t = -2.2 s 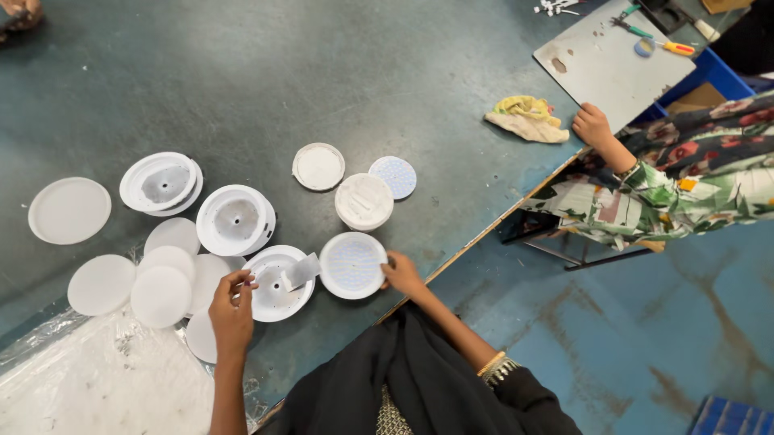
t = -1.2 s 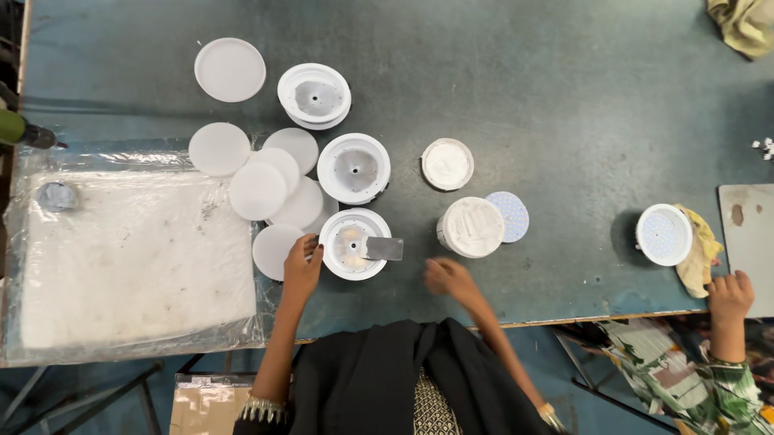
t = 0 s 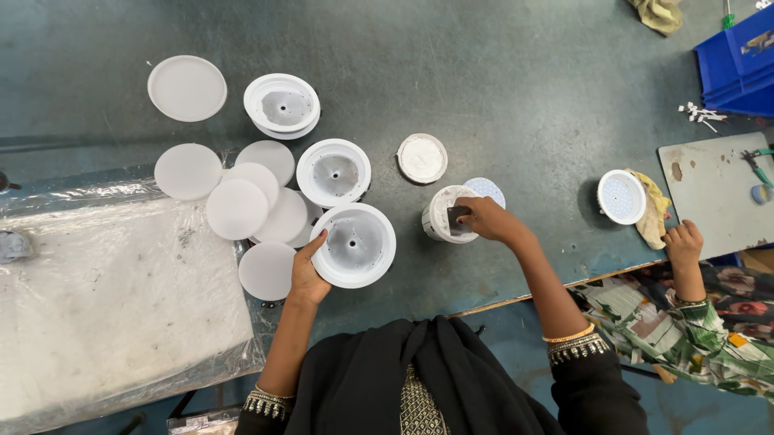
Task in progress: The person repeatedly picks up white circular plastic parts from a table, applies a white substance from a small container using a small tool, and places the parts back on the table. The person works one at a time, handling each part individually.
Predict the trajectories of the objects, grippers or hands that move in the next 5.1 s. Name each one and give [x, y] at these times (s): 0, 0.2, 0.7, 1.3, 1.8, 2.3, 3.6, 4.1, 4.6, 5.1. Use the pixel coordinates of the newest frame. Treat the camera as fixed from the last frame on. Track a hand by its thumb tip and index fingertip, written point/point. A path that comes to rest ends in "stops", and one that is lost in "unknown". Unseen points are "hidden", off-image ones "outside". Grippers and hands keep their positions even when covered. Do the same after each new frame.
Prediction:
flat metal scraper: [458, 219] [458, 214] [476, 207] [405, 211] [400, 222] [408, 208] [396, 244] [394, 230] [388, 229] [389, 242]
white round lamp housing: [353, 245] [348, 238] [370, 223] [397, 221] [384, 216] [394, 229] [398, 215] stops
left hand: [322, 235]/[335, 228] [315, 227]/[328, 218] [332, 204]/[352, 196] [358, 200]/[371, 188] [346, 202]/[355, 190] [381, 215]/[375, 199] [386, 200]/[376, 188] [373, 200]/[365, 187] [362, 202]/[357, 188] [364, 206]/[357, 188]
right hand: [462, 220]/[456, 209] [459, 215]/[463, 201] [477, 207]/[483, 200] [407, 230]/[402, 204] [412, 230]/[409, 213] [406, 210]/[406, 202] [395, 248]/[389, 228] [390, 239]/[383, 215] [393, 245]/[383, 222] [384, 247]/[381, 230]

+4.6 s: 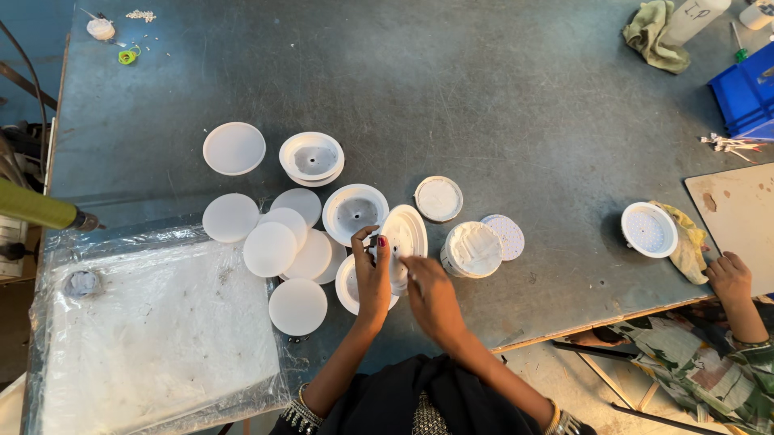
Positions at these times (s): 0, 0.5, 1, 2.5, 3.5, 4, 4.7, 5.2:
flat metal scraper: [402, 262] [404, 274] [416, 236] [577, 256] [569, 308] [591, 290] [536, 288] [467, 260]
white round lamp housing: [403, 245] [404, 244] [403, 258] [554, 253] [555, 292] [577, 278] [526, 271] [553, 267]
round LED board: [503, 237] [503, 237] [503, 237] [503, 237] [503, 237] [474, 241] [493, 204] [428, 237]
left hand: [382, 240]/[378, 228] [384, 244]/[378, 229] [394, 259]/[381, 238] [465, 230]/[454, 215] [510, 311]/[512, 294] [501, 255]/[490, 217] [515, 204]/[495, 184] [398, 225]/[424, 215]
right hand: [412, 281]/[402, 259] [404, 283]/[401, 267] [412, 240]/[413, 232] [592, 264]/[584, 254] [574, 307]/[571, 300] [597, 287]/[591, 282] [540, 285]/[533, 283] [472, 261]/[465, 260]

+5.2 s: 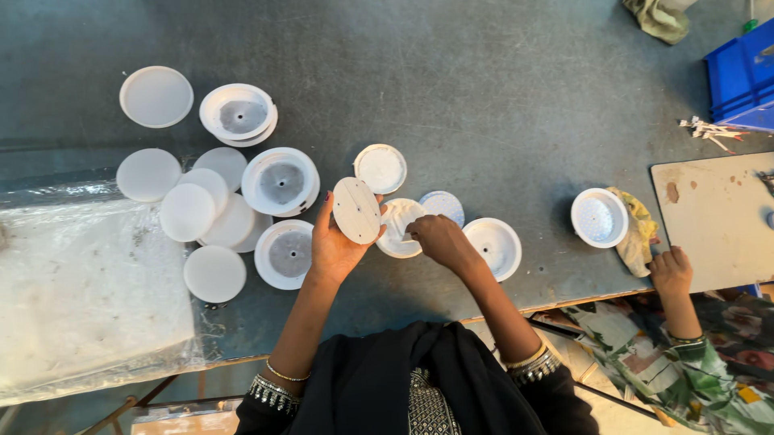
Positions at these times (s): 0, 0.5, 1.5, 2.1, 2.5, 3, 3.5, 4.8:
flat metal scraper: [410, 234] [415, 231] [426, 222] [436, 218] [396, 208] [363, 229] [390, 239] [398, 241]
round LED board: [357, 210] [341, 215] [352, 215] [358, 222] [369, 224] [363, 225] [376, 242] [379, 236]
left hand: [325, 196]/[361, 185] [310, 199]/[350, 193] [320, 201]/[358, 194] [331, 209]/[362, 199] [342, 210]/[370, 195] [340, 210]/[372, 196] [362, 222]/[388, 222] [362, 210]/[392, 209]
right hand: [415, 236]/[409, 234] [420, 236]/[414, 226] [423, 229]/[424, 211] [435, 218]/[445, 205] [406, 225]/[400, 204] [384, 255]/[370, 228] [398, 252]/[388, 227] [408, 252]/[399, 233]

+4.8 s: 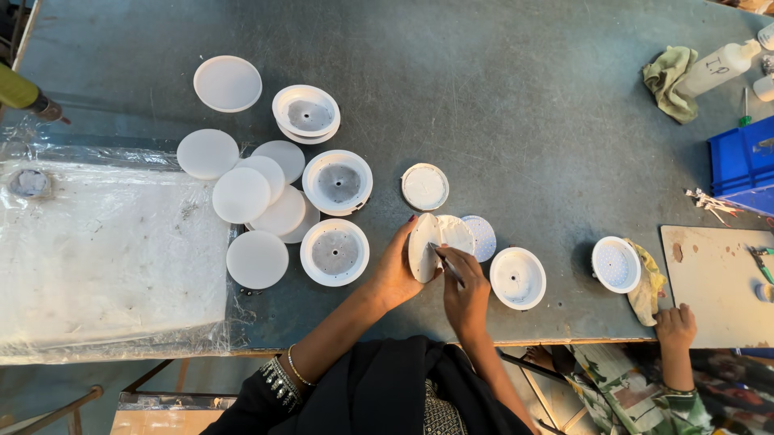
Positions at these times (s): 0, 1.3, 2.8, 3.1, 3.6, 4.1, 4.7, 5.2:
flat metal scraper: [439, 255] [434, 241] [640, 349] [651, 334] [623, 297] [439, 243] [443, 241] [458, 235]
white round lamp housing: [518, 278] [518, 278] [500, 277] [497, 278] [575, 274] stops
round LED board: [423, 248] [412, 238] [499, 277] [497, 278] [574, 276] stops
white round lamp housing: [334, 253] [334, 253] [334, 253] [334, 253] [334, 253] [334, 253] [340, 254] [352, 262]
left hand: [409, 220]/[433, 225] [398, 222]/[419, 208] [484, 288]/[478, 251] [473, 290]/[462, 256] [445, 252]/[444, 234] [286, 254]/[268, 247] [321, 250]/[322, 239] [338, 265]/[340, 243]
right hand: [446, 267]/[442, 248] [427, 249]/[427, 234] [635, 347]/[641, 341] [645, 332]/[650, 323] [617, 297]/[620, 288] [438, 250]/[432, 242] [441, 252]/[441, 228] [445, 242]/[461, 229]

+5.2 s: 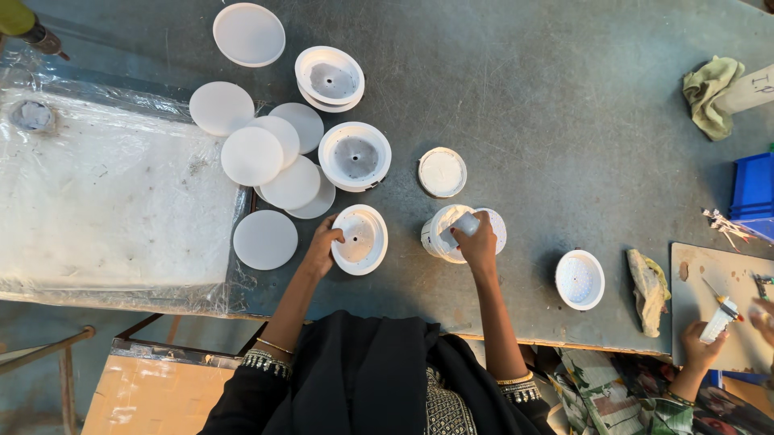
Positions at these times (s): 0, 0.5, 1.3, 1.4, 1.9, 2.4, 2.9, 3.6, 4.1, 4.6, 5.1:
flat metal scraper: [466, 225] [472, 227] [461, 237] [463, 235] [436, 225] [396, 228] [420, 219] [396, 238] [414, 230] [406, 260] [413, 235]
white round lamp housing: [359, 239] [364, 244] [376, 239] [376, 237] [394, 237] [402, 235] [414, 241] [418, 234] [416, 237] [425, 235] [422, 241]
left hand: [342, 239]/[345, 217] [349, 221]/[356, 217] [352, 215]/[363, 214] [351, 214]/[364, 214] [356, 207]/[380, 213] [358, 208]/[372, 212] [387, 222]/[382, 220] [385, 200]/[386, 204] [387, 202]/[386, 207] [408, 225]/[392, 218] [390, 220]/[386, 220]
right hand: [452, 230]/[470, 219] [473, 227]/[475, 220] [459, 239]/[462, 230] [466, 238]/[469, 229] [446, 236]/[439, 219] [399, 253]/[393, 226] [426, 220]/[423, 218] [401, 261]/[387, 241] [434, 243]/[424, 225] [402, 267]/[404, 249] [419, 247]/[415, 228]

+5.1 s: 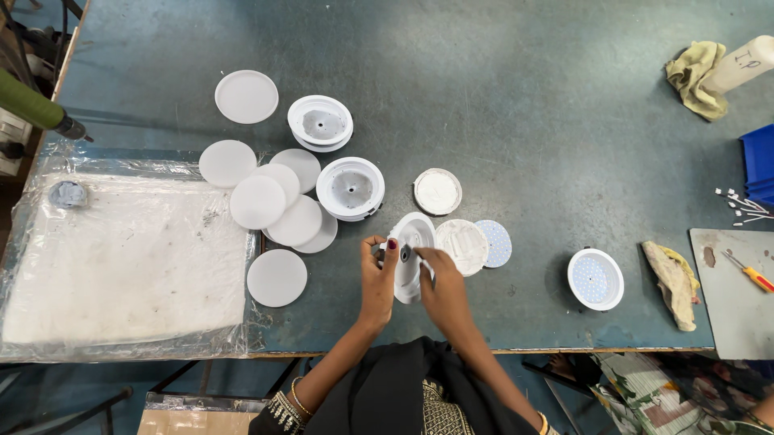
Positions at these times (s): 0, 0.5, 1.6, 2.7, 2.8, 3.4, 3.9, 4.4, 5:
flat metal scraper: [416, 256] [420, 246] [413, 283] [412, 275] [427, 254] [416, 282] [402, 263] [598, 264] [667, 310]
white round lamp housing: [410, 256] [418, 258] [413, 258] [408, 253] [409, 254] [406, 253] [380, 253] [360, 263] [341, 260]
left hand: [391, 244]/[389, 245] [398, 247]/[397, 248] [384, 243]/[389, 243] [391, 245]/[386, 242] [391, 245]/[387, 242] [375, 231]/[382, 232] [352, 241]/[353, 242] [339, 250]/[332, 248] [523, 310]/[513, 270]
right hand: [423, 267]/[417, 249] [419, 258]/[421, 234] [431, 290]/[417, 272] [420, 283]/[415, 265] [429, 261]/[429, 253] [436, 295]/[417, 272] [413, 276]/[409, 263] [594, 269]/[598, 268] [660, 313]/[665, 306]

